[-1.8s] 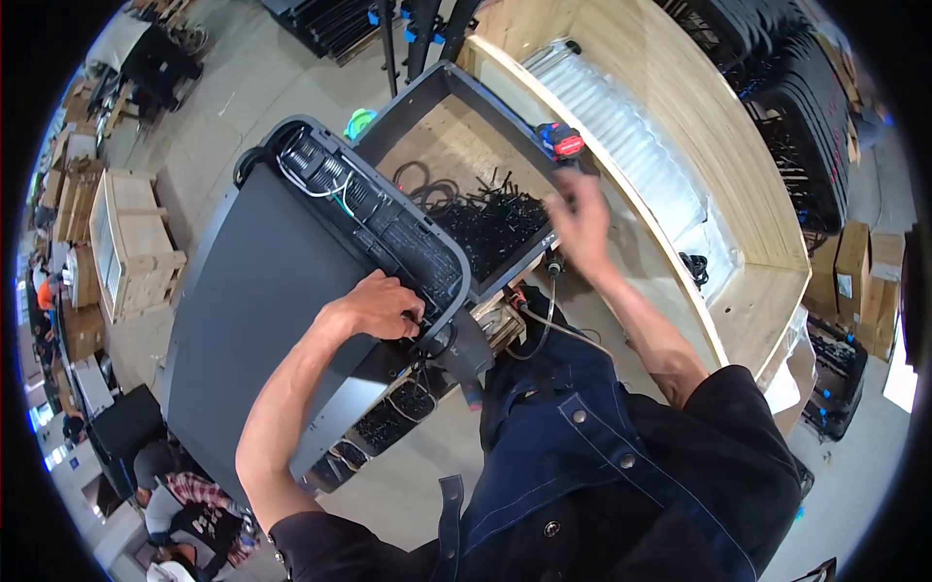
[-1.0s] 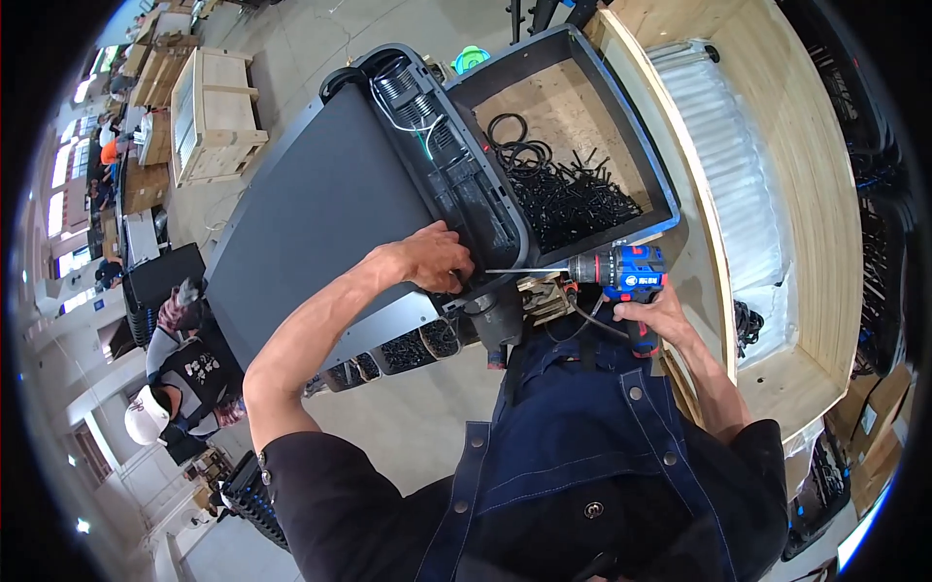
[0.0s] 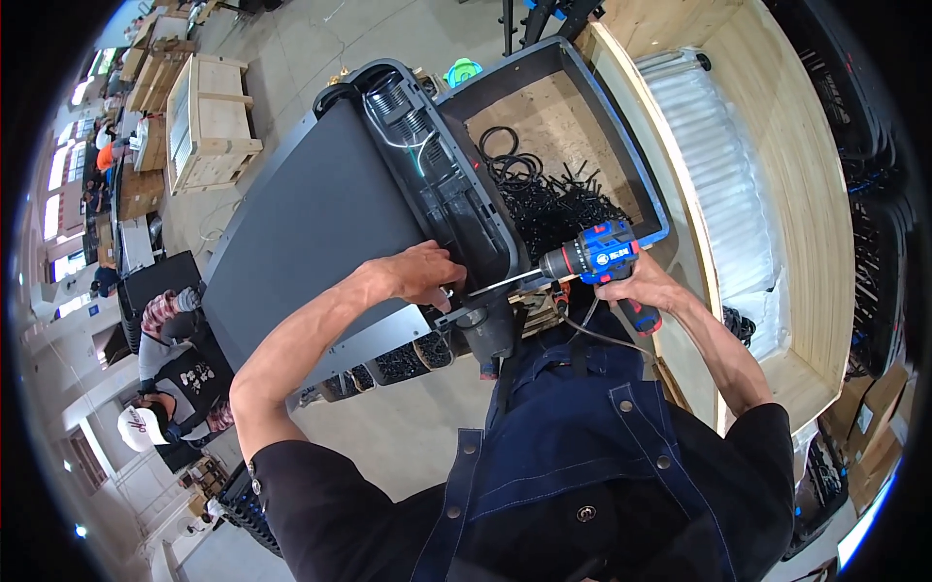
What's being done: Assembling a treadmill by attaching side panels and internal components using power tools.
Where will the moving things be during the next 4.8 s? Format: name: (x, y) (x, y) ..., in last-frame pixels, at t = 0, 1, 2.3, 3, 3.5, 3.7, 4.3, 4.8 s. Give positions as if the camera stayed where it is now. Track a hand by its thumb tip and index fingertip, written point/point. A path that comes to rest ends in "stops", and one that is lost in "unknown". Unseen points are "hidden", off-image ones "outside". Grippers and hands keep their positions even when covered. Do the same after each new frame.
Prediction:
blue and red cordless drill: (606, 262) (673, 198) (641, 181) stops
left hand: (443, 310)/(455, 289) (349, 319)/(328, 308) (295, 357)/(284, 345) (300, 372)/(293, 358) (302, 368)/(292, 355) (311, 374)/(291, 358) (311, 369)/(298, 358) (313, 369)/(299, 358)
right hand: (602, 294)/(596, 276) (654, 215)/(664, 192) (469, 269)/(469, 261) (480, 288)/(472, 282) (441, 294)/(435, 288) (418, 307)/(410, 302) (417, 293)/(405, 288) (418, 295)/(405, 289)

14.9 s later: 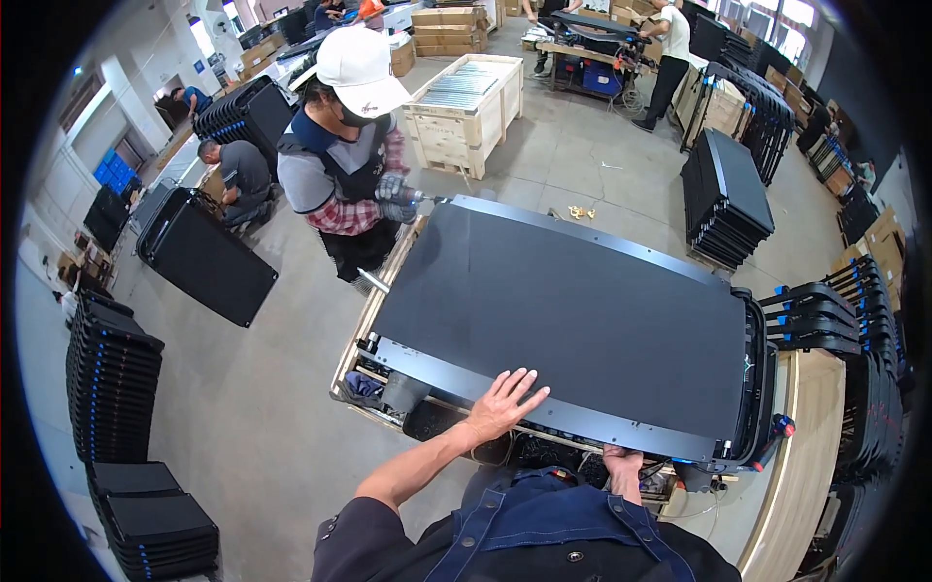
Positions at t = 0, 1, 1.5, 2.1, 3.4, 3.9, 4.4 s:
left hand: (519, 406)/(547, 388) (522, 408)/(549, 389) (524, 403)/(548, 386) (525, 411)/(545, 396) (531, 408)/(548, 388) (548, 407)/(557, 385) (552, 406)/(564, 382)
right hand: (637, 436)/(632, 425) (638, 440)/(632, 432) (643, 437)/(636, 429) (637, 471)/(629, 465) (653, 449)/(647, 443) (676, 436)/(671, 430) (684, 420)/(678, 417)

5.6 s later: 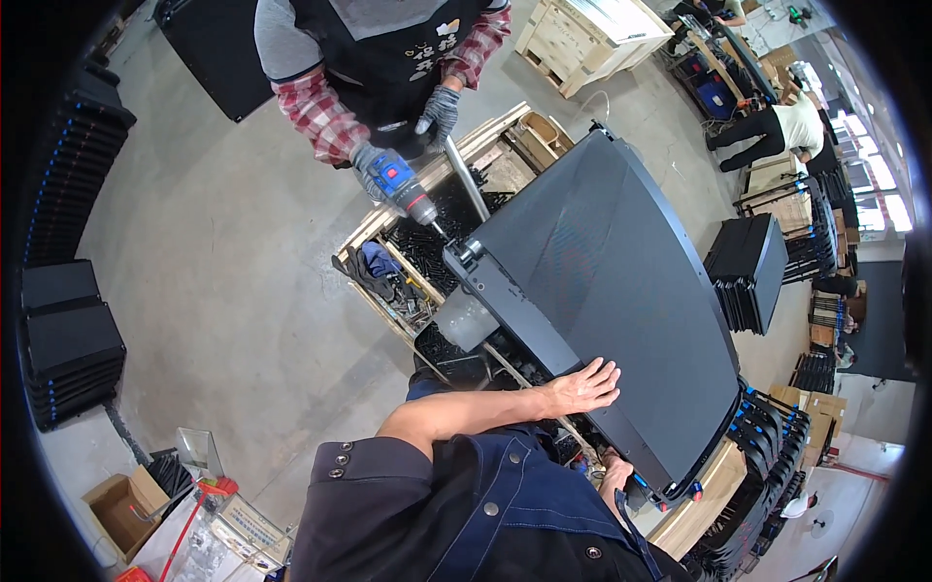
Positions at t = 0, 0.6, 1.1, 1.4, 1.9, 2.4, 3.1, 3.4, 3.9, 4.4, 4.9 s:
left hand: (593, 399)/(618, 387) (586, 398)/(614, 390) (576, 394)/(614, 389) (579, 395)/(617, 390) (575, 392)/(610, 388) (570, 391)/(605, 388) (567, 389)/(605, 388) (555, 393)/(606, 388) (565, 389)/(607, 388) stops
right hand: (655, 458)/(651, 452) (629, 449)/(628, 442) (622, 451)/(619, 439) (619, 453)/(615, 439) (602, 446)/(600, 439) (596, 448)/(593, 439) (595, 442)/(596, 439) stops

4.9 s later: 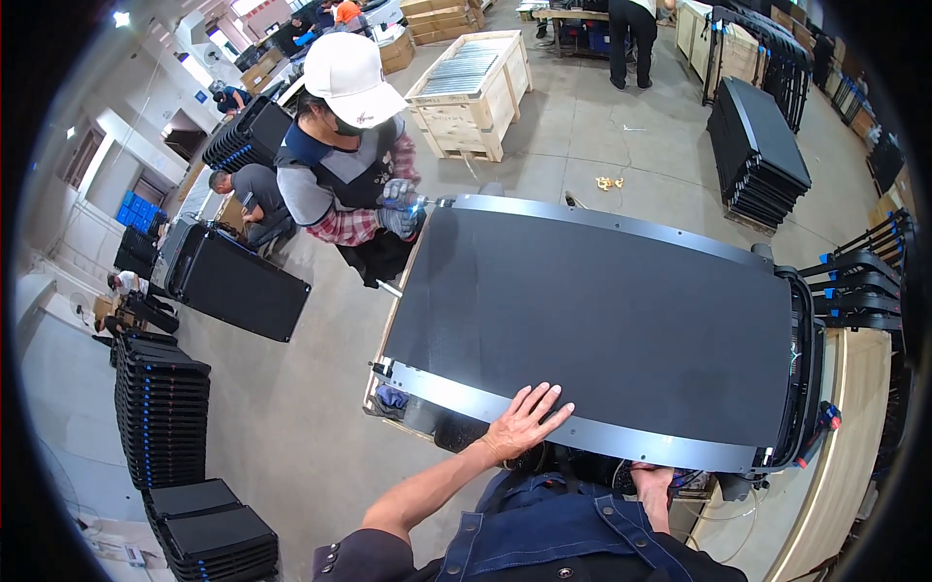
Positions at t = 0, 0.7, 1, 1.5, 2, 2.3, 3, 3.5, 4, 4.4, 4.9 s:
right hand: (668, 444)/(663, 446) (677, 435)/(671, 430) stops

